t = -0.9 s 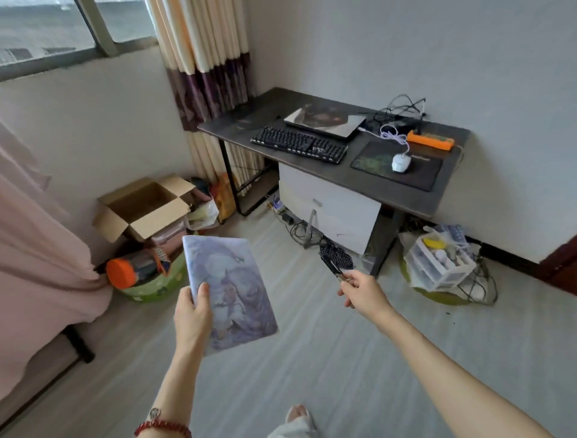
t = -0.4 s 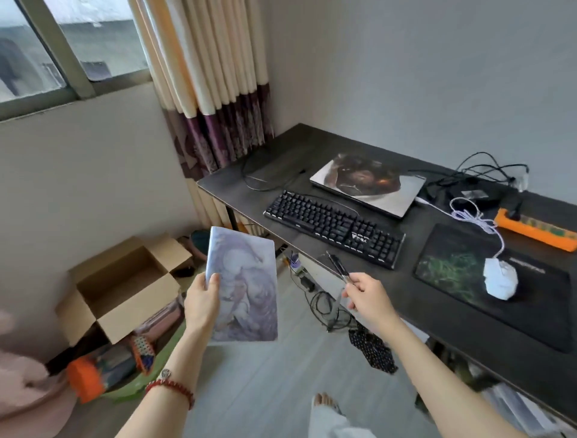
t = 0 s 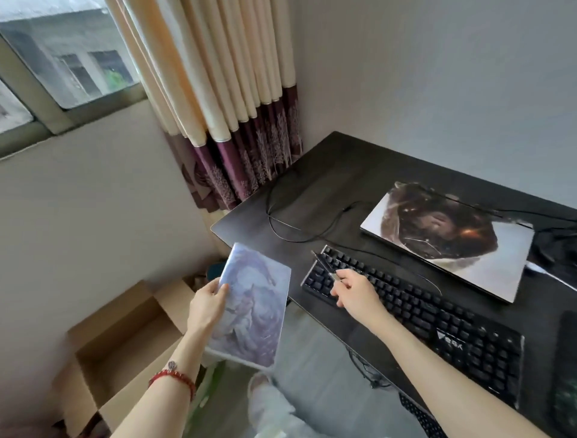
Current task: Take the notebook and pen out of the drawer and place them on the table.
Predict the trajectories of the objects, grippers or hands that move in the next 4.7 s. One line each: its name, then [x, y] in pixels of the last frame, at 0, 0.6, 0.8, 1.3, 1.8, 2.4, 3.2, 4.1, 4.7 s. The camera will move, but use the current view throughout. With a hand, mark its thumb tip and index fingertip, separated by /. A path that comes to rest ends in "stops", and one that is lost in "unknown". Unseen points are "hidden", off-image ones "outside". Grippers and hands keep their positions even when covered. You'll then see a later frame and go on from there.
purple illustrated notebook: [250, 305] [240, 242] [244, 233] [251, 231] [264, 219] [259, 219] stops
black pen: [330, 271] [278, 220] [276, 220] [298, 211] [309, 191] [281, 219] stops
thin black looped cable: [290, 229] [290, 229] [290, 229] [300, 210] [324, 181] stops
left hand: [226, 282]/[234, 285] [236, 223]/[235, 215] [242, 220]/[243, 212] [263, 230]/[265, 221] [282, 211]/[280, 199] [264, 216]/[268, 214] [278, 238]/[284, 222] [286, 256]/[284, 251] [304, 258]/[310, 240]
right hand: [337, 281]/[332, 273] [286, 235]/[290, 233] [284, 240]/[286, 230] [305, 221]/[307, 220] [313, 202]/[314, 207] [282, 230]/[294, 222] [300, 243]/[302, 236] [328, 259]/[341, 245] [341, 225]/[349, 218]

